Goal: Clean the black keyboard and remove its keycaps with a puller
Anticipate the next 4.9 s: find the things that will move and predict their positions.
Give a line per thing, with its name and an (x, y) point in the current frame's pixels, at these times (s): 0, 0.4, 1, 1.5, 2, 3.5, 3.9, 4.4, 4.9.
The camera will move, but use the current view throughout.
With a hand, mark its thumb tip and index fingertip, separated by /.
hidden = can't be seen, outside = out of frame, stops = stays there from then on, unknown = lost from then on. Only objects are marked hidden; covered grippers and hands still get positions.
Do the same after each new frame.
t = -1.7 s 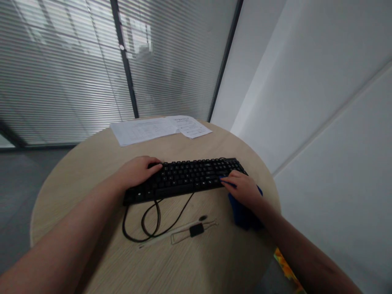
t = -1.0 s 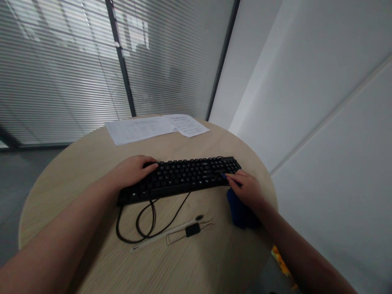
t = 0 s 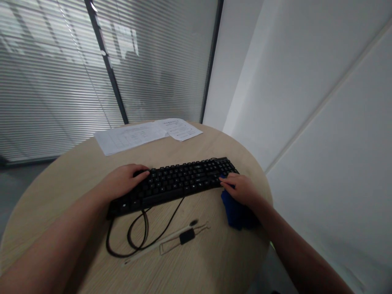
blue cleaning cloth: (238, 212) (237, 210) (238, 209) (241, 208) (240, 208) (242, 200) (242, 205) (244, 206) (242, 209)
left hand: (150, 172)/(150, 171) (150, 172)/(149, 172) (150, 172)/(150, 171) (150, 171)/(149, 172) (150, 171)/(149, 171) (164, 176)/(163, 166) (164, 176)/(163, 166) (143, 166)/(144, 171) (147, 171)/(149, 175)
right hand: (223, 182)/(218, 180) (228, 179)/(224, 178) (231, 178)/(228, 178) (241, 171)/(238, 174) (235, 176)/(232, 178) (235, 166)/(239, 175) (242, 179)/(242, 185) (239, 178)/(239, 178) (214, 183)/(217, 182)

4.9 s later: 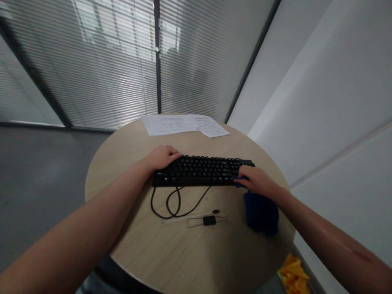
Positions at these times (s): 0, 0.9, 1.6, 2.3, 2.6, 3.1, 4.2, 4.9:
blue cleaning cloth: (261, 212) (205, 208) (253, 212) (272, 205) (240, 189) (206, 182) (237, 181) (237, 199)
left hand: (181, 154)/(179, 159) (180, 156)/(178, 162) (180, 154)/(179, 159) (169, 143)/(172, 147) (163, 152)/(159, 154) (169, 164)/(150, 168) stops
right hand: (236, 181)/(239, 181) (157, 188)/(160, 185) (226, 183)/(229, 181) (262, 151)/(265, 153) (203, 136)/(205, 135) (163, 156)/(168, 160) (233, 153)/(232, 154) (183, 153)/(185, 156)

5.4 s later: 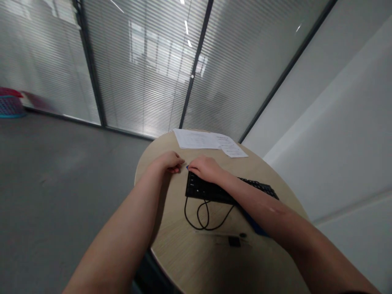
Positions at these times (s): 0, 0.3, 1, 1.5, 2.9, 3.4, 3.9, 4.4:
blue cleaning cloth: (254, 224) (254, 226) (241, 192) (267, 221) (270, 231) (281, 232) stops
wire keycap puller with black handle: (234, 242) (234, 242) (234, 242) (234, 242) (234, 242) (234, 238) (231, 237) (282, 212)
left hand: (184, 163)/(182, 167) (189, 169)/(187, 171) (194, 167)/(188, 170) (193, 154)/(187, 162) (192, 151)/(187, 157) stops
right hand: (189, 170)/(189, 171) (187, 174)/(187, 177) (192, 196)/(193, 197) (284, 202)/(276, 197) (278, 230)/(269, 221) (241, 252)/(239, 247) (240, 242)/(240, 242) (283, 218)/(281, 224)

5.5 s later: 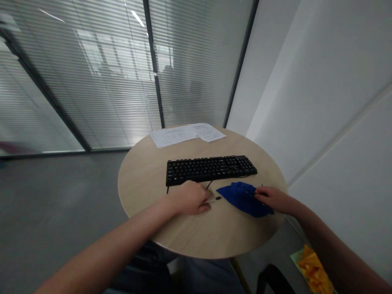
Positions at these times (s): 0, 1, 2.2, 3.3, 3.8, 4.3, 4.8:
blue cleaning cloth: (244, 199) (217, 211) (214, 200) stops
wire keycap puller with black handle: (257, 194) (226, 210) (223, 123) (180, 155) (177, 156) stops
thin white cleaning brush: (205, 202) (203, 194) (197, 199) stops
left hand: (208, 208)/(203, 205) (204, 192)/(204, 194) (187, 161)/(189, 163) (167, 166)/(171, 167) stops
right hand: (254, 197)/(258, 202) (228, 211)/(227, 214) (219, 117)/(218, 120) (175, 151)/(177, 155) (170, 153)/(172, 157) stops

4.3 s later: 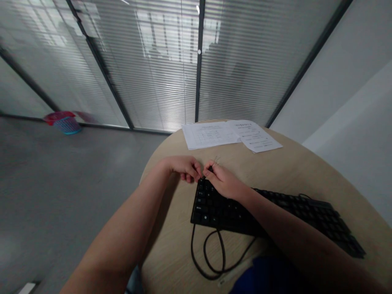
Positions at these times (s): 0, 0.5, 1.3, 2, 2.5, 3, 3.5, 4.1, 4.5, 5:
wire keycap puller with black handle: (209, 169) (210, 169) (208, 174) (219, 166) (213, 167) (236, 152) (241, 150) stops
black keycap: (202, 180) (202, 180) (201, 180) (208, 168) (206, 168) (210, 159) (212, 150) (210, 148) stops
left hand: (199, 181)/(198, 180) (199, 182)/(199, 180) (198, 183)/(199, 181) (205, 167)/(203, 172) (208, 171)/(206, 172) (210, 159)/(209, 163) (211, 148)/(209, 147) (210, 152)/(212, 150) (210, 151)/(210, 148) (209, 152)/(210, 147)
right hand: (203, 172)/(205, 176) (205, 169)/(207, 173) (201, 178)/(203, 180) (212, 167)/(213, 168) (209, 168)/(209, 169) (234, 149)/(229, 153) (242, 144)/(238, 150) stops

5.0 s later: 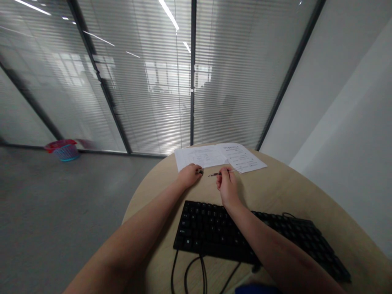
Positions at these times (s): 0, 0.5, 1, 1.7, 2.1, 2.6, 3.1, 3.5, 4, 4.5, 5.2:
wire keycap puller with black handle: (223, 172) (222, 173) (210, 183) (205, 190) (202, 194) (213, 183) (213, 181) (211, 182) (213, 181) (221, 177) (232, 173)
black keycap: hidden hidden hidden (201, 206) (199, 204) (203, 192) (205, 183) (205, 183) (205, 179) (208, 184) (206, 173)
left hand: (200, 175)/(201, 170) (201, 175)/(201, 171) (200, 173)/(200, 172) (195, 210)/(190, 202) (194, 211)/(191, 202) (195, 209)/(191, 199) (203, 187)/(204, 187) (204, 188)/(205, 186) (203, 182)/(204, 181) (206, 187)/(208, 186) (204, 176)/(206, 173)
right hand: (222, 168)/(221, 173) (221, 168)/(220, 173) (208, 176)/(210, 183) (198, 192)/(202, 195) (195, 199)/(199, 202) (208, 179)/(209, 185) (209, 181)/(208, 183) (207, 182)/(205, 185) (209, 179)/(208, 182) unknown

